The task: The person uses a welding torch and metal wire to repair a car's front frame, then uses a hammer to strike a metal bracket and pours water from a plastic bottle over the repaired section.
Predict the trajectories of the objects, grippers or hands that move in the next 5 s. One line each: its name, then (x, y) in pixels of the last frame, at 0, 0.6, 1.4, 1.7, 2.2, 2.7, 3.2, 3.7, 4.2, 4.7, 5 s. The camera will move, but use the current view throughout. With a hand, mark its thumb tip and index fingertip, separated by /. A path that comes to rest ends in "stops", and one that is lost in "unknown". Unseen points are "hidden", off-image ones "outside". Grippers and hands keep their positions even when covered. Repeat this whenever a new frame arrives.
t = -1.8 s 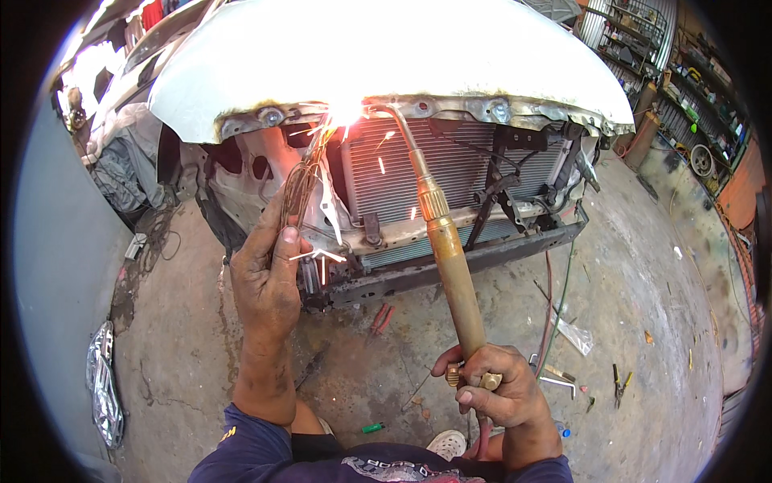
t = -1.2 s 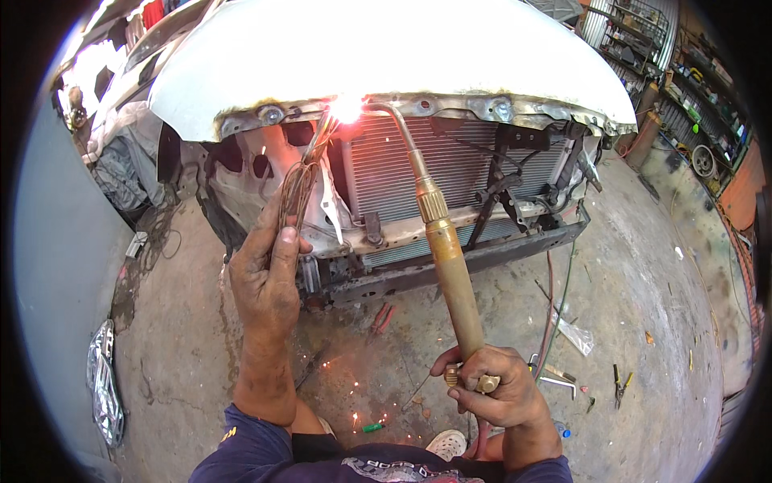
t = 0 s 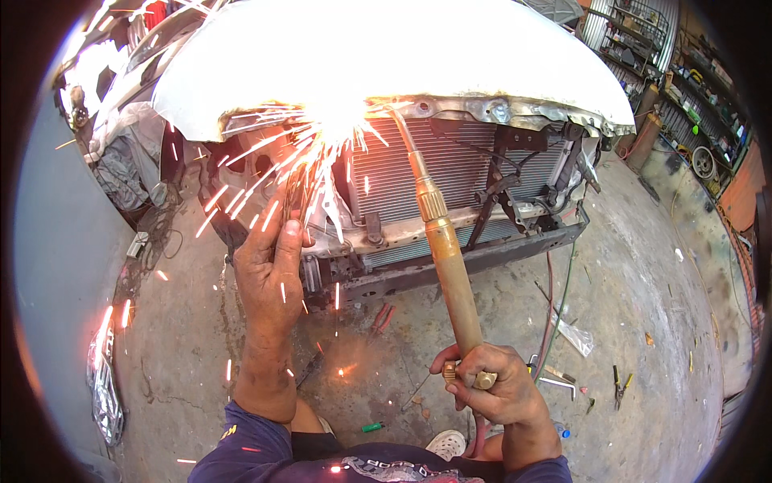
brass welding torch: (444, 248) (442, 247) (445, 247) (444, 247) (445, 248) (442, 248) (439, 247) (448, 247) (497, 333) (470, 346) (457, 359)
thin metal filler wire: (308, 169) (308, 169) (314, 158) (314, 158) (314, 162) (313, 164) (312, 161) (315, 167) (366, 323) (385, 370) hidden
left hand: (291, 221)/(283, 183) (295, 226)/(284, 187) (299, 221)/(290, 182) (300, 218)/(293, 181) (301, 217)/(294, 181) (300, 213)/(292, 175) (298, 216)/(290, 178) (303, 251)/(294, 203) (344, 389)/(342, 385) (368, 386)/(375, 372) (334, 365)/(329, 339)
right hand: (449, 388)/(466, 383) (447, 388)/(466, 386) (449, 387)/(467, 384) (449, 387)/(465, 384) (448, 386)/(466, 384) (449, 386)/(465, 383) (447, 386)/(463, 384) (454, 388)/(470, 380) (517, 417)/(517, 396) (457, 364)/(476, 351) (437, 385)/(454, 372)

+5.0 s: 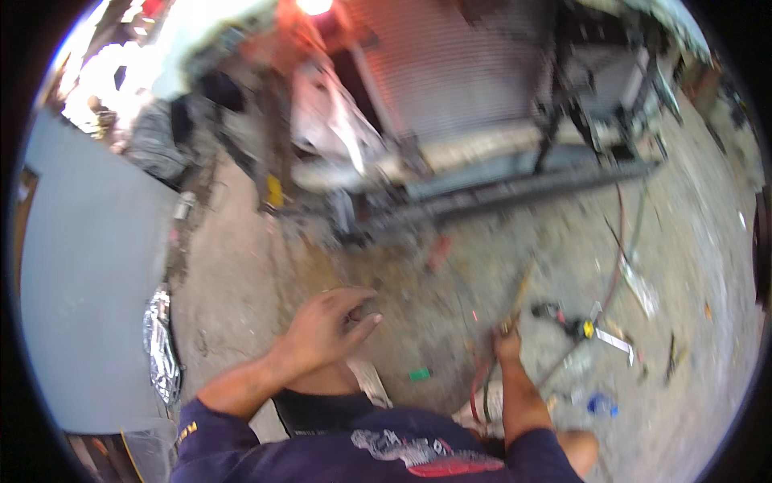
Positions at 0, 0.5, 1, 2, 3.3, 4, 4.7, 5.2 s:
brass welding torch: (519, 302) (500, 294) (500, 294) (487, 296) stops
metal locking pliers: (276, 139) (273, 104) (268, 107) (377, 324) (411, 351) (410, 360) stops
wooden-handled body hammer: hidden hidden hidden (563, 392) (604, 353) hidden (71, 96) hidden
left hand: (364, 322)/(360, 290) (278, 183)/(262, 182) (278, 180)/(272, 180) (341, 328)/(334, 324) (417, 340)/(407, 327) (418, 356)/(416, 340) stops
right hand: (494, 330)/(514, 315) (472, 330)/(512, 313) (477, 321)/(509, 314) (552, 384)/(551, 382) (608, 368)/(608, 365) (432, 42)/outside (449, 36)/outside (511, 3)/outside

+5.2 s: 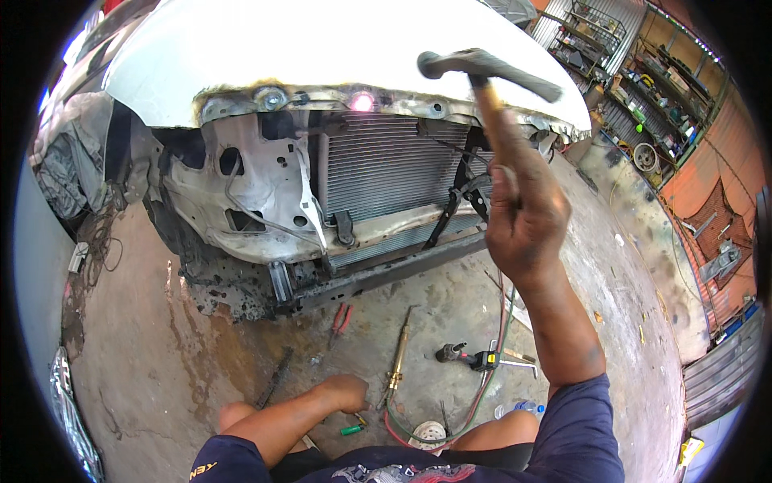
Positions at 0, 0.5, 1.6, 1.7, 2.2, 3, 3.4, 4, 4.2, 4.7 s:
wooden-handled body hammer: (492, 109) (433, 74) (522, 172) (511, 150) (500, 159) (535, 175) (602, 170) (596, 194) (483, 237) (463, 200)
left hand: (367, 408)/(358, 395) (368, 409)/(359, 395) (345, 421)/(333, 410) (344, 421)/(331, 411) (346, 421)/(333, 412) (341, 419)/(326, 409) (341, 418)/(328, 407) (341, 418)/(330, 407) (341, 417)/(330, 406) (333, 420)/(327, 404)
right hand: (498, 173)/(490, 116) (468, 137)/(438, 77) (477, 196)/(493, 160) (463, 188)/(479, 153) (454, 190)/(474, 156) (487, 213)/(528, 173) (532, 203)/(571, 150) (514, 217)/(552, 178) (443, 247)/(433, 218) (434, 192)/(413, 174)

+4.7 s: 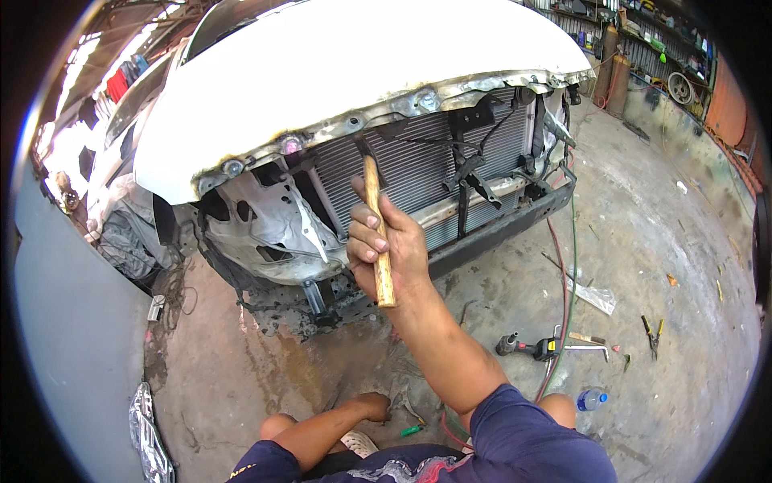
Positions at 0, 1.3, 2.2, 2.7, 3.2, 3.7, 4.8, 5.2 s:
wooden-handled body hammer: (375, 205) (527, 431) stops
plastic water bottle with blue label: (589, 400) (589, 400) (568, 351) (310, 404) (110, 387) (128, 406) (133, 403) (147, 405)
left hand: (388, 423)/(385, 408) (364, 423)/(359, 410) outside outside outside outside outside outside
right hand: (386, 199)/(361, 190) (530, 419)/(547, 412) (568, 360)/(555, 347) (281, 293)/(295, 375) (158, 246)/(177, 344) (140, 276)/(170, 356) (106, 286)/(142, 347) (103, 277)/(145, 348)

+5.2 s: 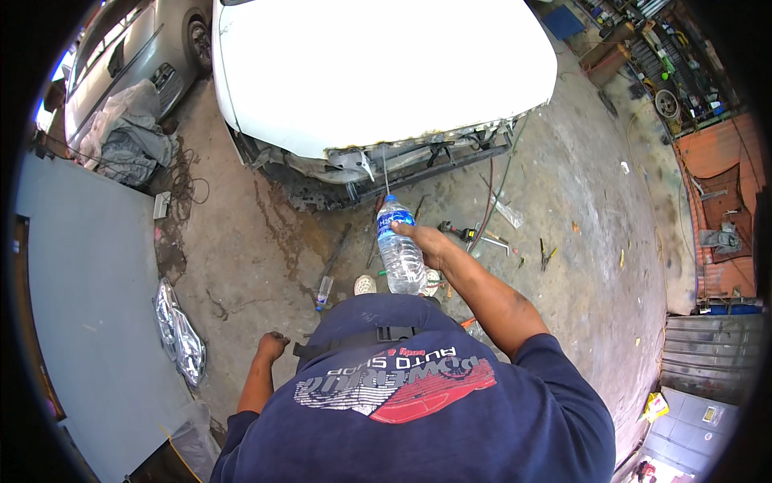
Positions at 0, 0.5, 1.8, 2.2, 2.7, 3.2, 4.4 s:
plastic water bottle with blue label: (399, 246) (388, 246) (400, 232) (415, 230) (461, 332) (488, 369) (488, 369)
left hand: (289, 340)/(282, 339) (289, 343)/(284, 342) (275, 329)/(273, 329) (271, 323)/(270, 322) (277, 288)/(274, 288) (318, 233)/(313, 230) (487, 236)/(484, 232)
right hand: (393, 225)/(388, 235) (377, 225)/(375, 236) (407, 214)/(401, 222) (425, 219)/(426, 222) (479, 337)/(500, 338) (520, 384)/(524, 398) (534, 357)/(531, 356)

